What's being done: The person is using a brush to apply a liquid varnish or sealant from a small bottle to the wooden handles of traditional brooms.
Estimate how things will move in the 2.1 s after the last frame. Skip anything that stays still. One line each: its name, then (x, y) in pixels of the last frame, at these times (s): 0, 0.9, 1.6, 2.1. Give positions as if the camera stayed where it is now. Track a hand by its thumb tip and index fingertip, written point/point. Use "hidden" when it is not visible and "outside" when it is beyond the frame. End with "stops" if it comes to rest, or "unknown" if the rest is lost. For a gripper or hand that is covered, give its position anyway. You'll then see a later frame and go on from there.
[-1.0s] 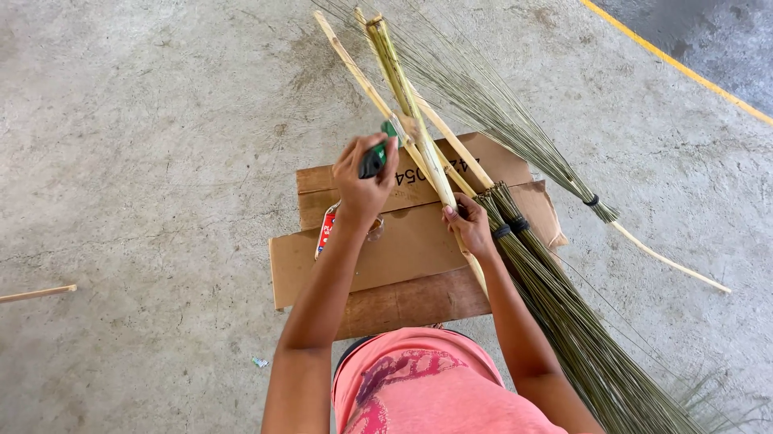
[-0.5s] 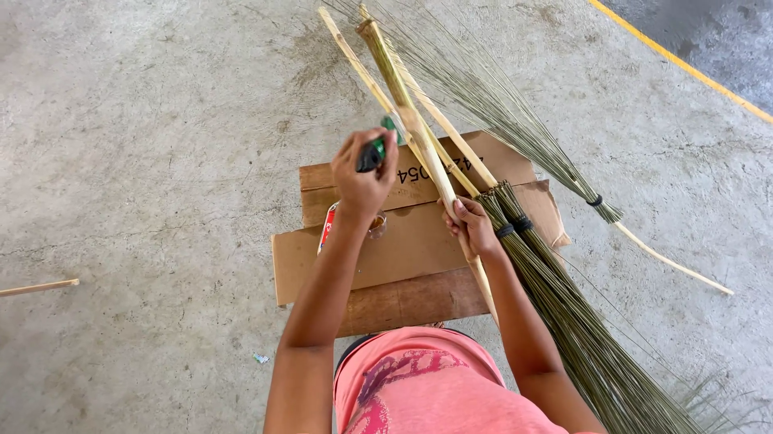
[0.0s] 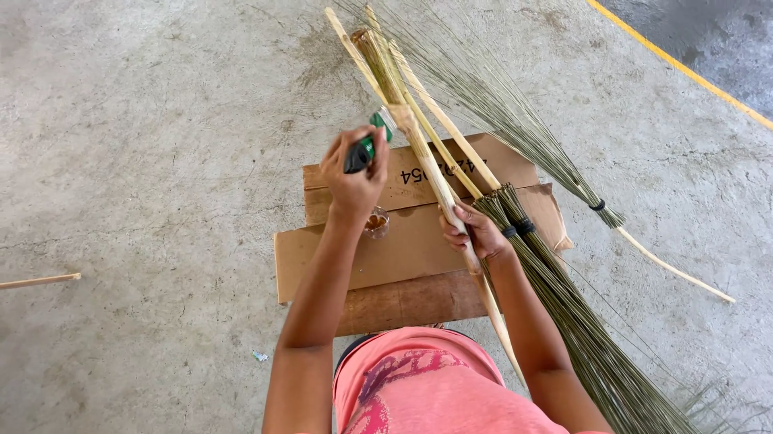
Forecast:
green and black paintbrush: (372, 137) (391, 168) (359, 135) (382, 159)
left hand: (386, 133)/(378, 135) (400, 162)/(395, 165) (367, 133)/(357, 132) (398, 149)/(387, 151)
right hand: (460, 204)/(437, 198) (456, 192)/(438, 199) (440, 199)/(438, 196) (449, 188)/(436, 194)

